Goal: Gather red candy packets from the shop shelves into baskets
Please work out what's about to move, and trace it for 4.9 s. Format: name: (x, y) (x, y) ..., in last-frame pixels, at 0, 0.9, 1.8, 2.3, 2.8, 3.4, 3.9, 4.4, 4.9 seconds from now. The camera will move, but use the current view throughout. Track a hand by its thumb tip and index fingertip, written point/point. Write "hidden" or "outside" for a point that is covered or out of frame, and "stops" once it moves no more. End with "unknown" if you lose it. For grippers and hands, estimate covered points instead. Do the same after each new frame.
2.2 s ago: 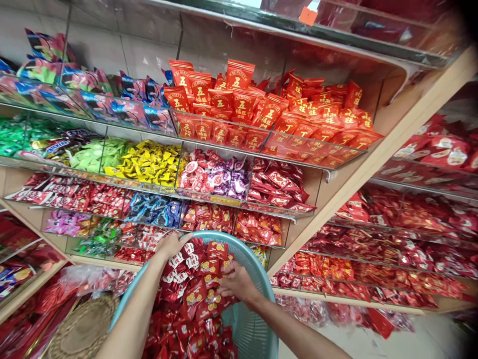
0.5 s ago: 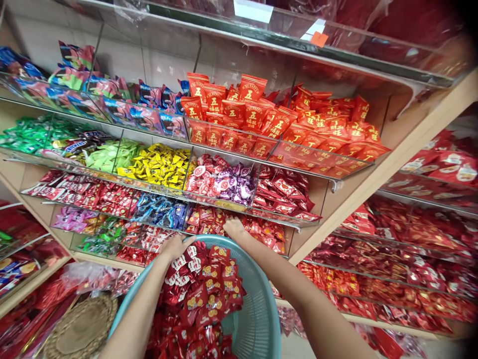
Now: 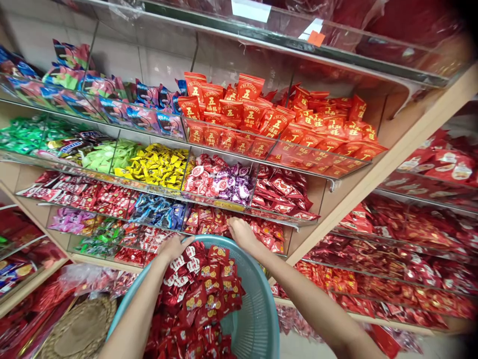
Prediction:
red candy packet: (229, 223) (229, 263) (236, 270) (229, 266) (229, 265) (229, 265) (229, 265) hidden hidden
right hand: (231, 227)/(228, 230) (238, 270)/(239, 271) (238, 273)/(242, 277) (229, 270)/(229, 277) (218, 241)/(218, 244) (223, 219)/(215, 209) (221, 229)/(215, 207) (225, 265)/(218, 229) (212, 292)/(205, 249)

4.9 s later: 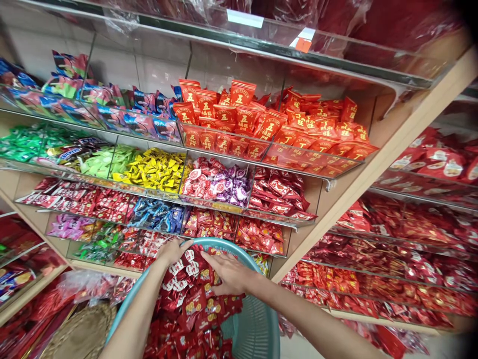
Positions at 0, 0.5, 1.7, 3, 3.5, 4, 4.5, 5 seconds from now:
teal plastic basket: (194, 317) (195, 317) (195, 318) (261, 324) (277, 334) (272, 330) (256, 325) (251, 322)
right hand: (211, 296)/(204, 252) (205, 294)/(200, 253) (262, 293)/(270, 277) (314, 283)/(300, 268) (290, 256)/(292, 268) (285, 257)/(288, 265) (277, 257)/(280, 265) (280, 261)/(280, 264)

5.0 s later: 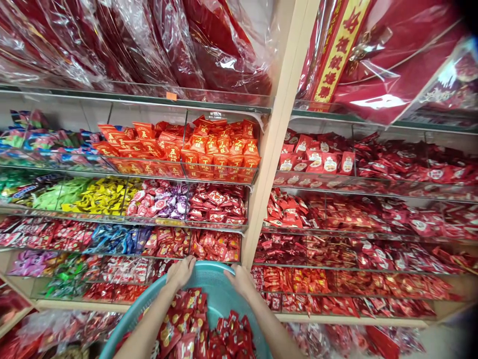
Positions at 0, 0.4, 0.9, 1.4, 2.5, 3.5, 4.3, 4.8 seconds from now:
teal plastic basket: (191, 335) (194, 329) (191, 325) (190, 329) (187, 338) (186, 337) (183, 339) (182, 341)
red candy packet: hidden hidden hidden (218, 241) (213, 300) stops
red candy packet: hidden hidden hidden hidden hidden hidden (224, 247) (213, 282)
right hand: (227, 269)/(231, 272) (225, 253)/(224, 252) (208, 245)/(206, 246) (219, 240)/(214, 240) (219, 294)/(216, 292) (226, 246)/(225, 247) (230, 242)/(227, 245) (217, 272)/(218, 276)

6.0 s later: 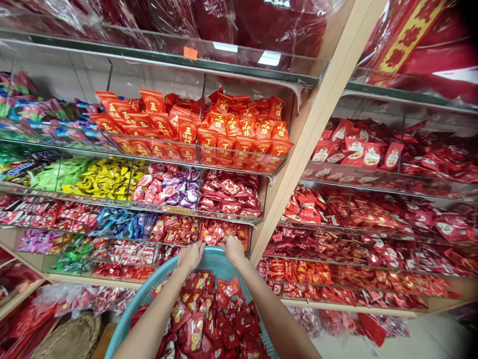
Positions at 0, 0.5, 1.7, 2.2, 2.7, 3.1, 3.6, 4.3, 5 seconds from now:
red candy packet: hidden (225, 241) (221, 289) (221, 289) (221, 289) (221, 289) hidden hidden hidden
red candy packet: hidden hidden hidden (207, 236) (206, 236) (218, 243) (222, 288) (223, 295) (223, 295)
right hand: (222, 244)/(223, 245) (227, 240)/(226, 245) (225, 252)/(224, 256) (208, 234)/(207, 231) (206, 231)/(204, 232) (220, 238)/(219, 241) (223, 276)/(226, 276) (230, 281)/(228, 279) (223, 226)/(227, 231)

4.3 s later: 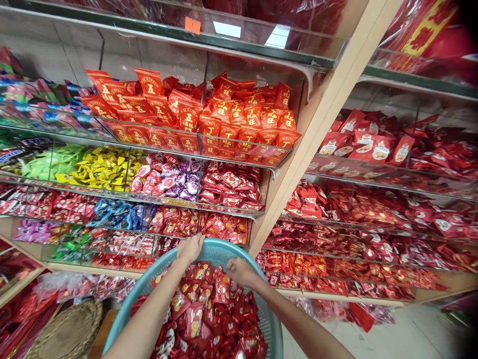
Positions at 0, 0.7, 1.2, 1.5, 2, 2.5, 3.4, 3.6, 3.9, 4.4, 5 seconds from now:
red candy packet: hidden hidden (235, 228) (223, 257) (223, 268) (221, 269) (221, 269) (221, 269) (221, 269) (221, 269) hidden
red candy packet: hidden hidden hidden hidden hidden hidden (227, 225) (222, 232) (233, 262) (234, 273) (236, 283)
right hand: (229, 273)/(227, 271) (223, 219)/(227, 224) (237, 229)/(236, 235) (227, 254)/(233, 261) (223, 262)/(229, 264) (227, 230)/(226, 228) (228, 221)/(225, 223) (229, 226)/(229, 230) (233, 256)/(233, 257) (236, 267)/(232, 269) (232, 228)/(228, 224)

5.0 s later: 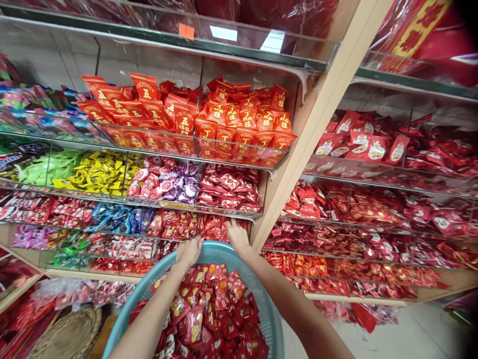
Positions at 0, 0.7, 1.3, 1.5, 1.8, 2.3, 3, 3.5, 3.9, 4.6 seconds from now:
red candy packet: hidden (227, 239) (222, 276) (216, 277) (215, 278) (215, 278) (215, 278) hidden hidden hidden
red candy packet: hidden hidden hidden hidden hidden (232, 233) (223, 243) (216, 266) stops
right hand: (231, 230)/(228, 226) (229, 239)/(226, 240) (224, 277)/(228, 277) (218, 278)/(222, 277) (221, 251)/(222, 256) (233, 236)/(231, 236) (227, 241)/(225, 243) (221, 257)/(219, 257) (223, 249)/(221, 248) (242, 230)/(239, 228)

